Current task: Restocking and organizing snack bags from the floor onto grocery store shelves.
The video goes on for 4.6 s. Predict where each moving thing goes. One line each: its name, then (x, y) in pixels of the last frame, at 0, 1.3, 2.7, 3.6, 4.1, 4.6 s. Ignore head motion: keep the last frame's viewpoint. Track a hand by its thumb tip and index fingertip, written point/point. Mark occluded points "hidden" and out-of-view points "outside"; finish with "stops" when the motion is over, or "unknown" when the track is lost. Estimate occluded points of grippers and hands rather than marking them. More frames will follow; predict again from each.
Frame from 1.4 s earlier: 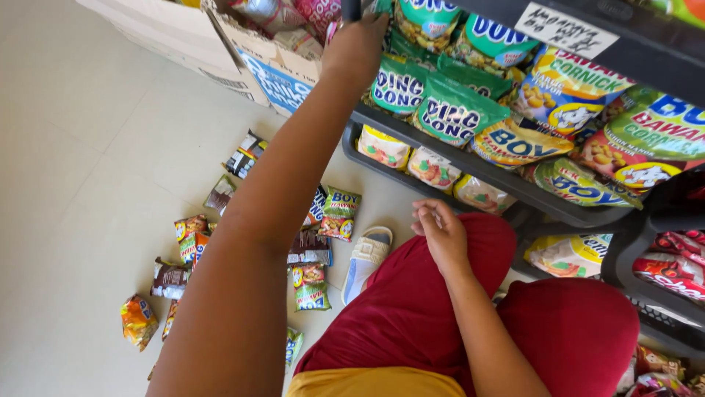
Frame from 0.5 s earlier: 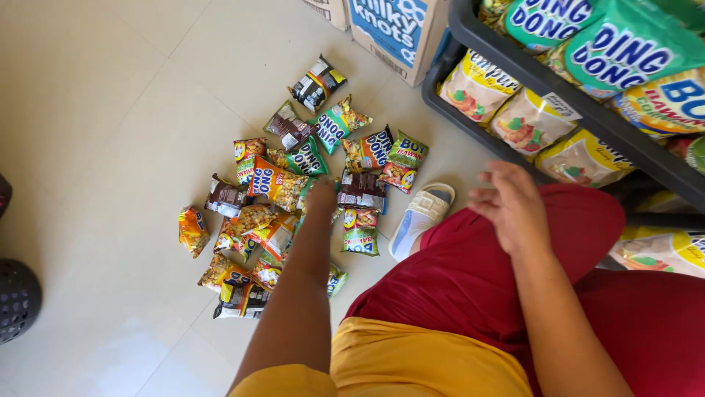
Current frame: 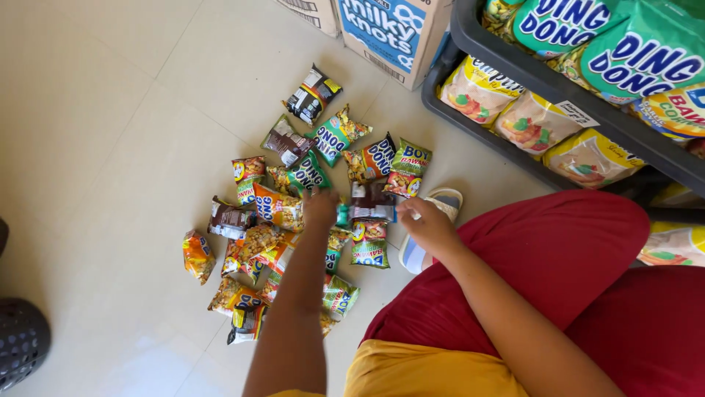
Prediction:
green Ding Dong snack bag: (334, 213) (413, 177) outside outside hidden hidden
left hand: (333, 204)/(335, 197) (409, 151)/(398, 142) (550, 55)/outside (603, 18)/outside (582, 30)/outside (341, 213)/(346, 208)
right hand: (400, 220)/(399, 212) (460, 175)/(476, 151) outside outside outside (417, 223)/(417, 192)

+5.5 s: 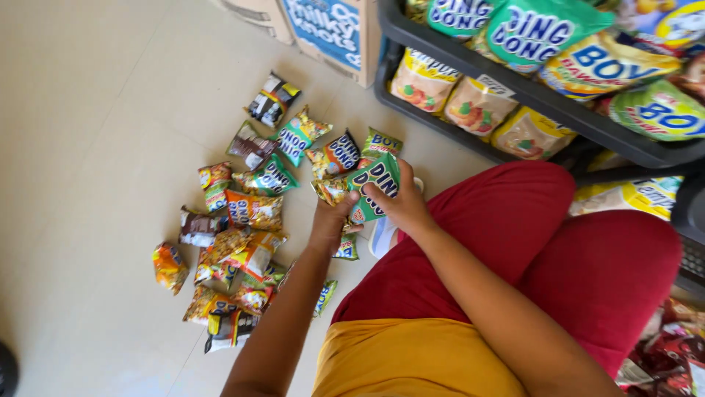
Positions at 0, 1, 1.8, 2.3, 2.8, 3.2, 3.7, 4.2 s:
green Ding Dong snack bag: (363, 186) outside outside outside hidden hidden hidden outside
green Boy Bawang snack bag: (347, 243) (347, 243) (347, 243) (347, 243) (347, 243) (347, 243) (334, 226) (431, 155)
left hand: (359, 189)/(352, 179) (525, 57)/outside (511, 44)/outside (550, 44)/outside (549, 53)/(551, 6) (326, 183)/(321, 170) (338, 228)/(328, 227) (379, 177)/(362, 155)
right hand: (367, 188)/(392, 158) (674, 17)/outside outside outside unknown

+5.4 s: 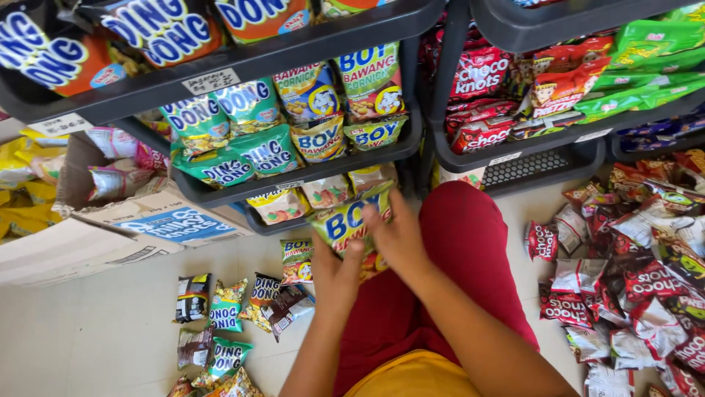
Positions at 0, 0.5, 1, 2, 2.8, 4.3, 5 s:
green Boy Bawang snack bag: (355, 226) (363, 235) (373, 219) (367, 213) (299, 266) (286, 348) (286, 348)
left hand: (352, 241)/(340, 214) (346, 235)/(344, 227) (370, 229)/(345, 218) (337, 213)/(345, 213) (249, 292)/(248, 291) outside outside
right hand: (373, 200)/(373, 186) (378, 207)/(373, 201) (393, 197)/(388, 192) (393, 201)/(391, 202) (307, 244)/(310, 232) (294, 316)/(299, 312) (288, 324)/(292, 320)

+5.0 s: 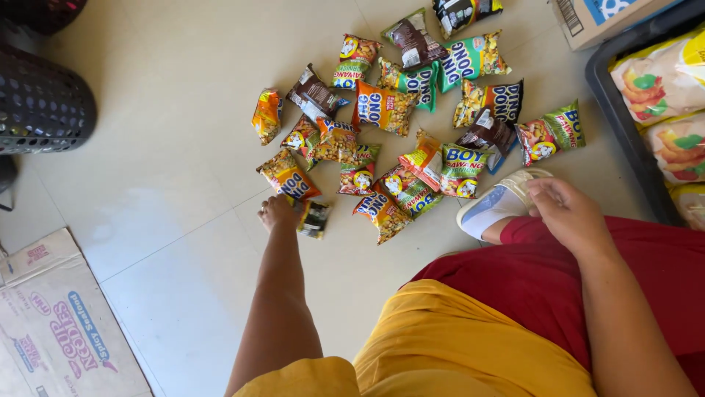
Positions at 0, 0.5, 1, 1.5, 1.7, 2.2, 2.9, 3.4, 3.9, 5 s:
black and yellow snack bag: (312, 217) (353, 184) (448, 215) stops
orange Ding Dong snack bag: (289, 176) (289, 176) (295, 177) (332, 187) stops
orange Ding Dong snack bag: (267, 116) (267, 116) (267, 116) (267, 116) (267, 116) (285, 108) (395, 109) (683, 207) outside hidden
left hand: (299, 213)/(284, 193) (351, 188)/(368, 203) (309, 188)/(289, 177) (305, 166)/(299, 166) (291, 147)/(283, 137) (284, 140)/(283, 137) (350, 148)/(344, 140) (572, 189)/(568, 157) (634, 171)/(614, 163) outside
right hand: (535, 190)/(530, 187) (520, 190)/(515, 187) (535, 199)/(530, 194) (524, 199)/(521, 194) (522, 201)/(520, 196) (527, 208)/(525, 204) (533, 181)/(518, 179) (613, 186)/(579, 176) (665, 192)/(653, 188) outside

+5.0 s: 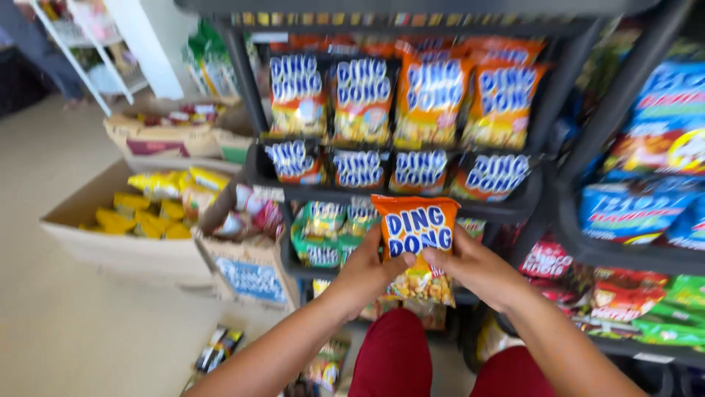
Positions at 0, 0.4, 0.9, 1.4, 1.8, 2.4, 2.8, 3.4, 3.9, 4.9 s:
orange Ding Dong snack bag: (418, 247) (494, 174) (573, 142) (524, 211) (481, 273) (484, 304) (483, 318) (431, 344) (385, 379) (251, 323)
left hand: (412, 256)/(401, 223) (486, 191)/(474, 143) (581, 160)/(559, 109) (534, 225)/(509, 180) (488, 281)/(466, 252) (480, 295)/(465, 283) (456, 301)/(457, 301) (391, 329)/(401, 331) (340, 365)/(356, 365) outside
right hand: (431, 243)/(427, 218) (507, 185)/(510, 145) (595, 150)/(597, 109) (555, 218)/(549, 176) (494, 279)/(488, 256) (494, 306)/(494, 289) (498, 318)/(490, 302) (459, 343)/(441, 330) (404, 359)/(391, 355) (363, 360)/(361, 361)

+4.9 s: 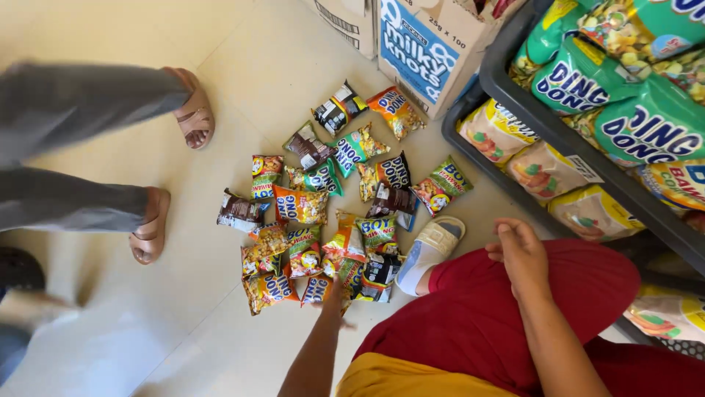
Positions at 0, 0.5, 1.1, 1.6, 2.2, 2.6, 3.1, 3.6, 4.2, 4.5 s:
green Boy Bawang snack bag: (378, 234) (420, 178) (422, 171) stops
black and yellow snack bag: (377, 277) (394, 217) (397, 211) stops
orange Ding Dong snack bag: (270, 291) (270, 291) (270, 291) (270, 291) (270, 291) (270, 291) (270, 291) (335, 284) (333, 256) (361, 147)
orange Ding Dong snack bag: (322, 292) (348, 193) (338, 191) stops
orange snack bag with pale stripe: (346, 238) (391, 165) (391, 158) (391, 158) (391, 158) (391, 158) (391, 158) (391, 158) (391, 158) hidden
green Boy Bawang snack bag: (343, 270) (369, 177) (362, 178) (362, 178) (362, 178) (362, 178) hidden hidden hidden hidden
green Boy Bawang snack bag: (304, 250) (304, 250) (304, 250) (304, 250) (304, 250) (304, 250) (304, 250) (352, 259) (321, 246) (335, 135)
orange Ding Dong snack bag: (271, 238) (271, 238) (276, 245) (302, 246) (322, 242) (320, 234) (367, 134) (396, 115) stops
green Boy Bawang snack bag: (259, 260) (259, 260) (257, 268) (274, 259) (293, 250) (292, 255) (373, 177) (368, 180) stops
black Ding Dong snack bag: (384, 175) (404, 134) (404, 127) (404, 127) (404, 127) (404, 127) (404, 127) hidden hidden hidden
brown snack bag: (393, 204) (434, 149) (435, 139) stops
left hand: (340, 267)/(336, 282) (330, 201)/(350, 199) (273, 255)/(243, 282) (302, 268)/(279, 262) (315, 267)/(311, 271) (302, 252)/(301, 258) (356, 219)/(328, 216) (353, 253)/(342, 254) (323, 256)/(319, 245) (319, 166)/(316, 159)
right hand: (504, 225)/(497, 221) (497, 231)/(490, 229) (490, 217)/(483, 216) (484, 220)/(477, 218) (482, 221)/(475, 219) (484, 220)/(476, 218) (493, 224)/(485, 223) stops

